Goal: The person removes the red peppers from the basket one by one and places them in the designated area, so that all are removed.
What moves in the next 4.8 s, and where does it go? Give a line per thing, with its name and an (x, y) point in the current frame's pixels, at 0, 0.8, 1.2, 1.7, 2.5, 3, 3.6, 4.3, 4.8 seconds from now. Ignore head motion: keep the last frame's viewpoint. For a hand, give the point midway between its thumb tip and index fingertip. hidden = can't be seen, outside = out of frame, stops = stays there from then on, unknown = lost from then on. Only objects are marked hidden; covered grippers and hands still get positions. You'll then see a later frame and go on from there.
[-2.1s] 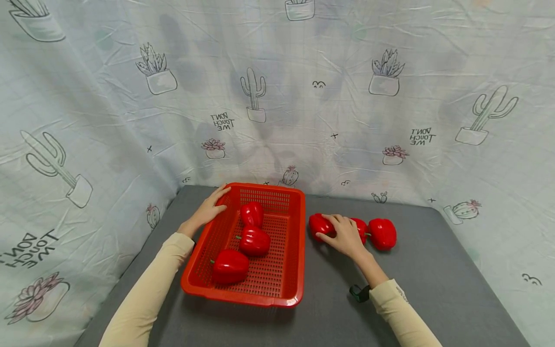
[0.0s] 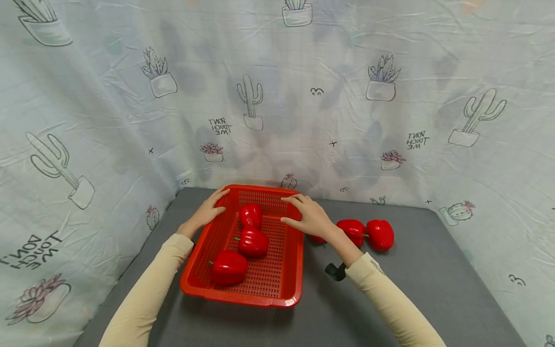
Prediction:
red bell pepper: (253, 243) (253, 243) (253, 243) (252, 238) (252, 237) (253, 236) (255, 229) (264, 217) (279, 214)
right hand: (279, 211) (256, 224) (249, 228) (243, 233) (243, 236) (244, 233) (246, 227) (259, 216) (276, 211)

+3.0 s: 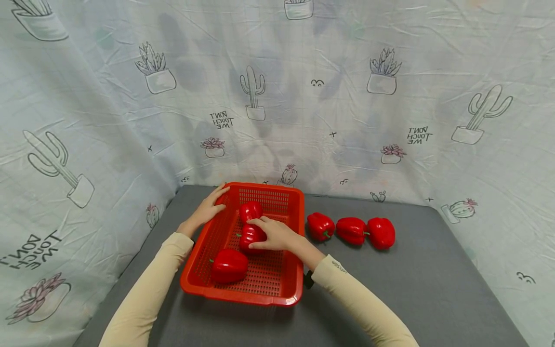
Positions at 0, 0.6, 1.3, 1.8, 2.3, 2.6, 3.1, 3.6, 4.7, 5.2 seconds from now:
red bell pepper: (254, 237) (256, 230) (265, 219) (280, 215) (295, 214) (306, 214) (319, 215) (325, 221) (348, 234) (357, 239)
right hand: (245, 235) (247, 229) (261, 217) (278, 212) (293, 211) (305, 211) (318, 212) (325, 218) (346, 231) (358, 238)

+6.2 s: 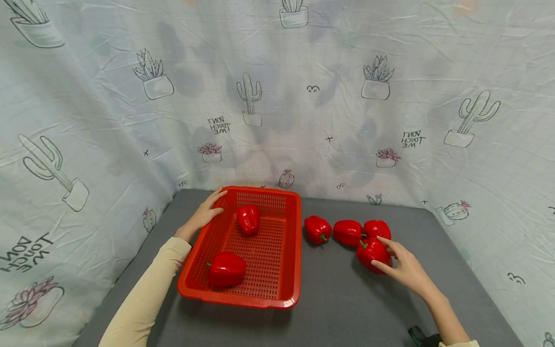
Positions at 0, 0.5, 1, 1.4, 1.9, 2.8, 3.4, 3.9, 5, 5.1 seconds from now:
red bell pepper: (375, 255) (388, 265) (391, 268) stops
right hand: (375, 253) (387, 262) (389, 264) (390, 264) (382, 252) (349, 235) (327, 230) (317, 227) (296, 212) (294, 210)

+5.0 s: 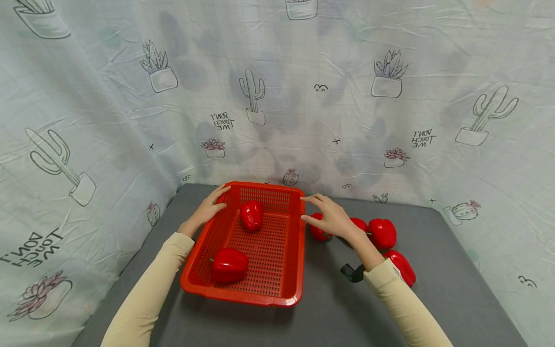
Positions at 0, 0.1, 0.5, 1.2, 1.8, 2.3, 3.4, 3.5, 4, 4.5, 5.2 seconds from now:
right hand: (299, 210) (297, 208) (287, 204) (271, 203) (259, 198) (254, 196) (242, 210) (242, 210) (243, 222) stops

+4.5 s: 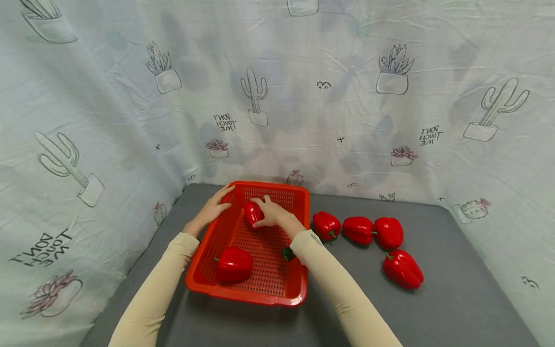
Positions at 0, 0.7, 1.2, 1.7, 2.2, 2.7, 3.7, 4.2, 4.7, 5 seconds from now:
red bell pepper: (255, 214) (256, 213) (253, 206) (255, 202) (263, 197) (276, 194) (298, 200) (310, 205) (322, 211) (327, 215)
right hand: (248, 213) (250, 211) (247, 206) (250, 200) (259, 196) (272, 194) (297, 200) (310, 204) (322, 211) (326, 215)

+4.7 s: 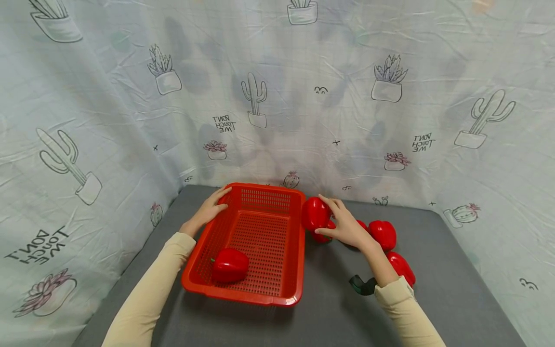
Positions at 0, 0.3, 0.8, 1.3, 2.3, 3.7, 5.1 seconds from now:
red bell pepper: (316, 215) (320, 219) (329, 224) (337, 234) (349, 252) (356, 259) (356, 262)
right hand: (316, 214) (320, 218) (329, 224) (338, 236) (349, 255) (354, 260) (345, 251)

